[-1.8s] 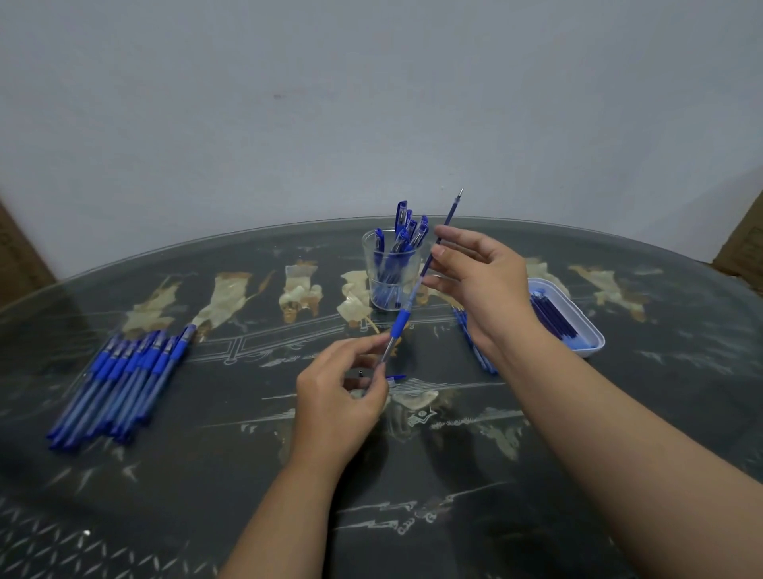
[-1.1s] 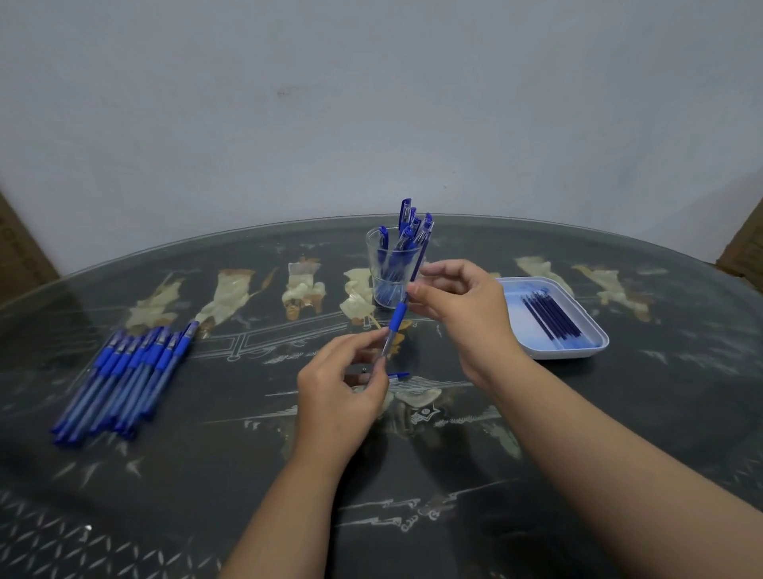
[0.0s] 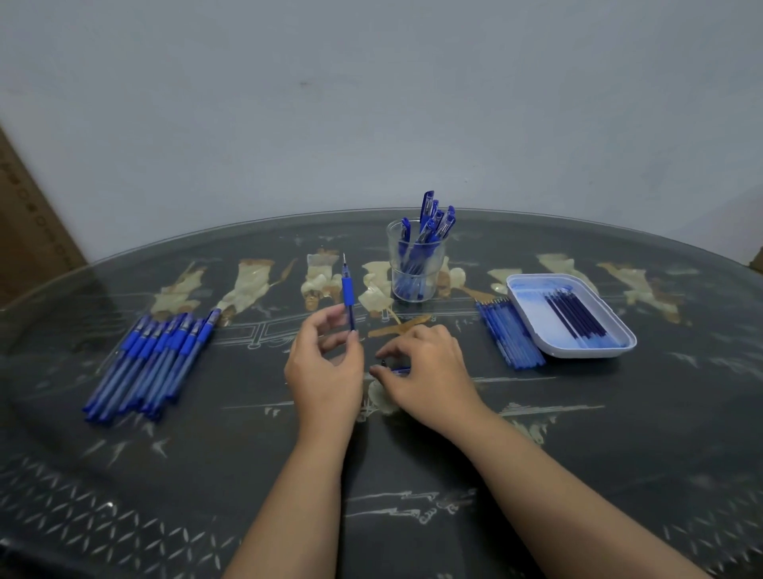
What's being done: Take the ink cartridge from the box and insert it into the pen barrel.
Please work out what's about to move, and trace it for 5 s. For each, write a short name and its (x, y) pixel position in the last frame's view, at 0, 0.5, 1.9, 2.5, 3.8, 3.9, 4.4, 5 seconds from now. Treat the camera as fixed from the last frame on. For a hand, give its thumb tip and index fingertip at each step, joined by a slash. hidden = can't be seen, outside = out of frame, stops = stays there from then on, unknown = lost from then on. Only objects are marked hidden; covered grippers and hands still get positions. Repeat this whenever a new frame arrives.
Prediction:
pen with blue grip: (349, 304) (359, 308) (387, 312) (391, 316) (389, 315) (389, 312) (380, 310) (383, 316)
blue pen cap: (398, 371) (398, 371) (398, 371) (398, 371) (398, 371) (398, 371) (398, 371) (434, 299)
silver pen tip: hidden (396, 315) (401, 274) (403, 286) (401, 285) (402, 280) (391, 277) (390, 280)
left hand: (353, 337)/(344, 310) (358, 341)/(357, 314) (373, 348)/(382, 318) (373, 350)/(385, 321) (372, 347)/(385, 319) (372, 348)/(385, 318) (365, 346)/(376, 317) (372, 349)/(381, 321)
right hand: (368, 366)/(374, 352) (397, 320)/(393, 315) (405, 268)/(405, 262) (394, 278)/(406, 285) (398, 286)/(405, 288) (405, 283)/(399, 273) (403, 284)/(395, 283) (420, 304)/(427, 286)

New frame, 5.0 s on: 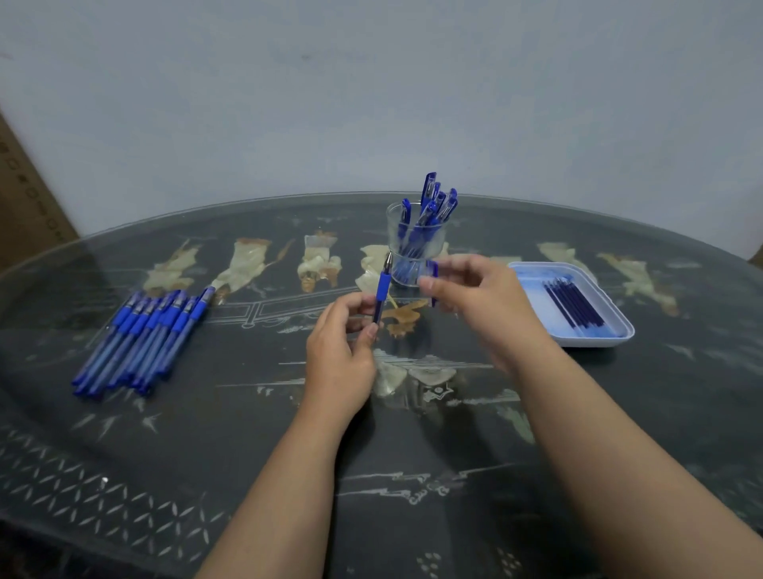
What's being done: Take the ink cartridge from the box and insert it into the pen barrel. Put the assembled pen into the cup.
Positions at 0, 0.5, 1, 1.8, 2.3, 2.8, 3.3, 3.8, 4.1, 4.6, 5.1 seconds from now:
pen with blue grip: (380, 298) (383, 298) (384, 294) (384, 292) (413, 282) (456, 148) (414, 217) hidden hidden hidden hidden
blue pen cap: (433, 282) (406, 243) (394, 251) (393, 255) (444, 238) (491, 106) (422, 183) hidden hidden hidden hidden
left hand: (368, 332)/(378, 303) (370, 334)/(378, 307) (370, 334)/(378, 307) (371, 335)/(381, 306) (357, 317)/(361, 302) (304, 329)/(297, 314) (303, 331)/(296, 315) (302, 330)/(296, 312) (292, 328)/(293, 312) (94, 348)/(91, 334) (81, 350)/(75, 338)
right hand: (418, 286)/(426, 268) (390, 249)/(411, 233) (378, 266)/(381, 239) (376, 271)/(382, 243) (421, 260)/(439, 219) (468, 126)/(495, 81) (421, 183)/(421, 176) (410, 203)/(414, 185) (408, 224)/(411, 212) (270, 348)/(265, 349) (189, 326)/(192, 340)

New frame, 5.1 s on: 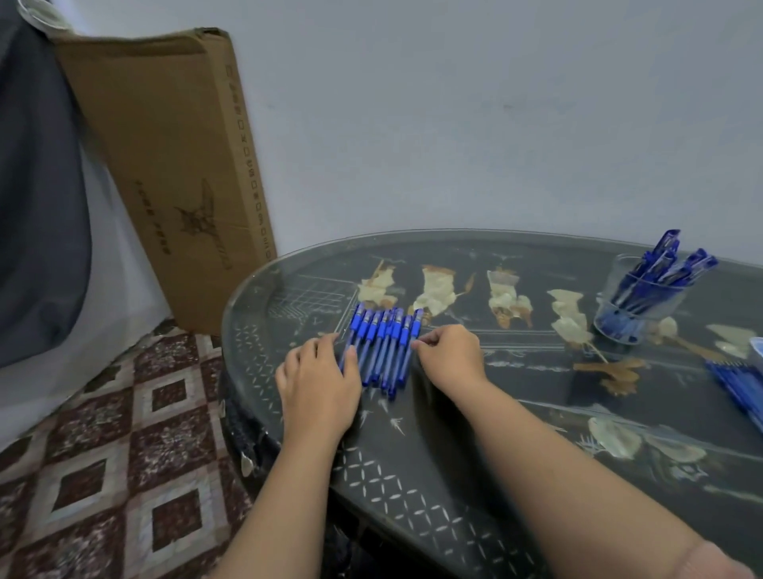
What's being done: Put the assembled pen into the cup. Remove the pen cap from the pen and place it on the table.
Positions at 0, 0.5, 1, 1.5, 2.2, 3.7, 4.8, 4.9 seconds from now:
pen with blue grip: (410, 346) (415, 348) (489, 341) (677, 415) (646, 399) (651, 416) (684, 410) (688, 407)
blue pen cap: (418, 318) (416, 317) (470, 314) (624, 402) (604, 393) (623, 407) (619, 386) (613, 385)
left hand: (347, 347)/(333, 334) (347, 346)/(332, 333) (337, 342)/(324, 335) (533, 351)/(526, 323) (601, 403)/(623, 390) (613, 411)/(623, 402) (590, 389)/(614, 395) (580, 386)/(597, 388)
right hand: (416, 342)/(414, 354) (423, 347)/(427, 349) (491, 354)/(490, 352) (712, 439)/(698, 423) (644, 406)/(631, 391) (643, 423)/(635, 405) (666, 415)/(671, 400) (674, 412)/(684, 396)

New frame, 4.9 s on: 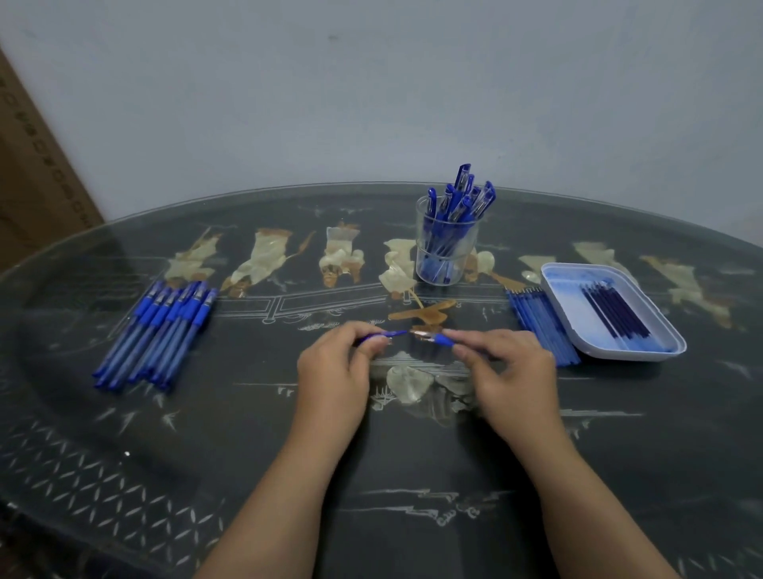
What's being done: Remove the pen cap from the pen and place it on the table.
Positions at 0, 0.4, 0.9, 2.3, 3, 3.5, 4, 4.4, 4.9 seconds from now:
pen with blue grip: (459, 344) (458, 343) (442, 351) (443, 350) (443, 349) (448, 349) (450, 347) (455, 340) (456, 332)
blue pen cap: (377, 337) (385, 354) (393, 350) stops
silver pen tip: (422, 335) (420, 334) (404, 347) (405, 345) (403, 345) (389, 337) hidden hidden hidden
pale empty ink cartridge: hidden hidden hidden hidden hidden hidden (409, 341) (411, 330) (456, 324)
left hand: (371, 340)/(383, 339) (393, 360)/(399, 347) (404, 351)/(407, 347) (416, 343)/(408, 332) (405, 344)/(411, 337) (391, 344)/(394, 326) (350, 352)/(362, 348) (369, 348)/(362, 331) (444, 370)/(423, 336)
right hand: (455, 349)/(449, 334) (446, 346)/(438, 333) (433, 357)/(426, 343) (432, 356)/(424, 341) (432, 355)/(423, 341) (434, 354)/(426, 340) (437, 353)/(428, 337) (447, 342)/(436, 325) (453, 304)/(456, 292)

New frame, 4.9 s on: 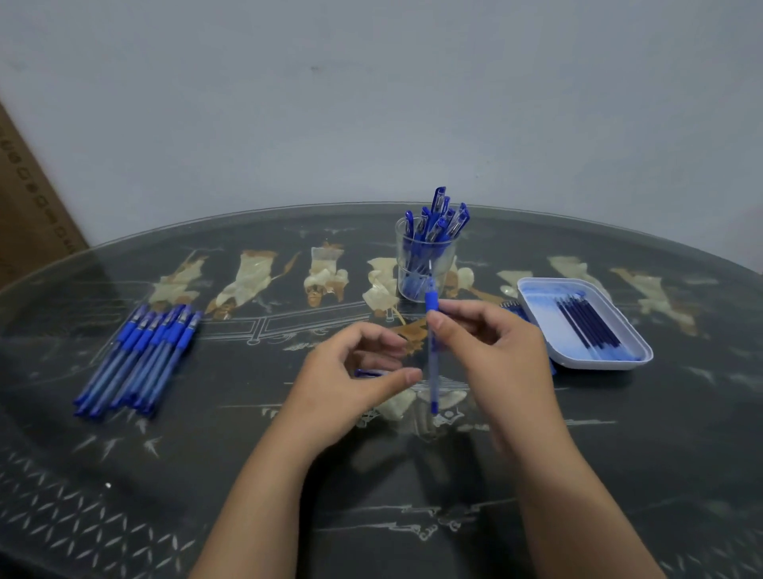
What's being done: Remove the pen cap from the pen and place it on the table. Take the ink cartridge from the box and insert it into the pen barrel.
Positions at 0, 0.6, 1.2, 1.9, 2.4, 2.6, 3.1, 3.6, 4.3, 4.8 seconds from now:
pen with blue grip: (433, 349) (427, 358) (436, 369) (391, 321) (390, 319) (390, 318) (392, 319) (390, 319) (392, 321) (394, 324)
pale empty ink cartridge: (433, 340) (430, 348) (463, 327) (499, 338) (497, 346) (494, 344) (504, 349) (502, 350) (494, 338) (494, 338)
left hand: (422, 386)/(403, 353) (423, 392)/(432, 356) (422, 405)/(439, 377) (389, 365)/(395, 347) (387, 360)/(392, 349) (388, 360)/(393, 350) (388, 361)/(393, 350) (387, 361)/(391, 349) (387, 362)/(387, 353) (390, 365)/(389, 355)
right hand: (429, 321)/(432, 310) (440, 327)/(441, 291) (472, 312)/(487, 286) (498, 299)/(496, 284) (483, 307)/(480, 305) (483, 308)/(479, 307) (489, 309)/(480, 307) (486, 310)/(478, 310) (548, 297)/(536, 293) (587, 338)/(561, 326)

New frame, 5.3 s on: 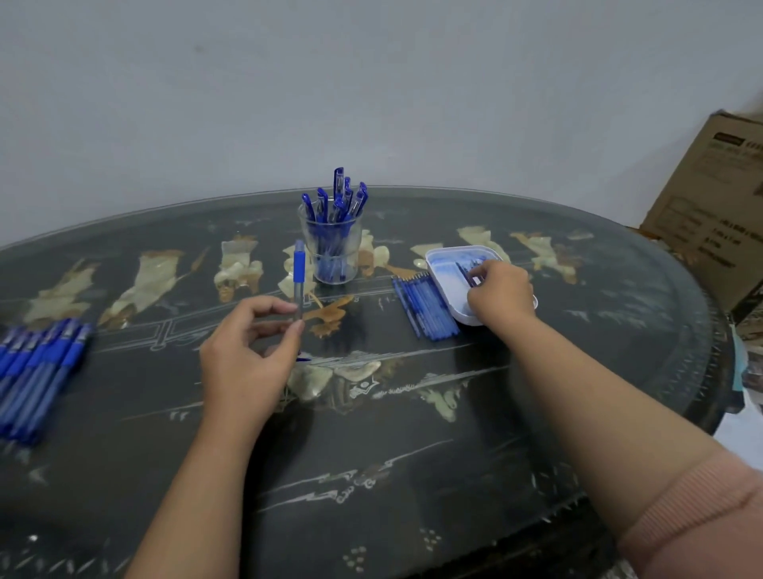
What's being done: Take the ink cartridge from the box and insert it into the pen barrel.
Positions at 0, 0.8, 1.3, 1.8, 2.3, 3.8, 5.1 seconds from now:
pen with blue grip: (299, 293) (334, 313) (333, 314) (333, 315) (332, 314) (234, 327) (280, 340)
dark blue ink cartridge: (469, 277) (393, 223) (398, 232) (401, 237) (377, 241) (234, 316) (282, 337)
left hand: (300, 328)/(294, 315) (313, 350)/(312, 346) (313, 350)/(313, 348) (313, 350)/(312, 347) (311, 350)/(312, 346) (233, 362)/(218, 337) (260, 376)/(274, 348)
right hand: (486, 291)/(474, 273) (376, 249)/(366, 225) (382, 249)/(378, 228) (384, 252)/(381, 234) (364, 271)/(353, 258) (270, 358)/(268, 354) (309, 302)/(307, 300)

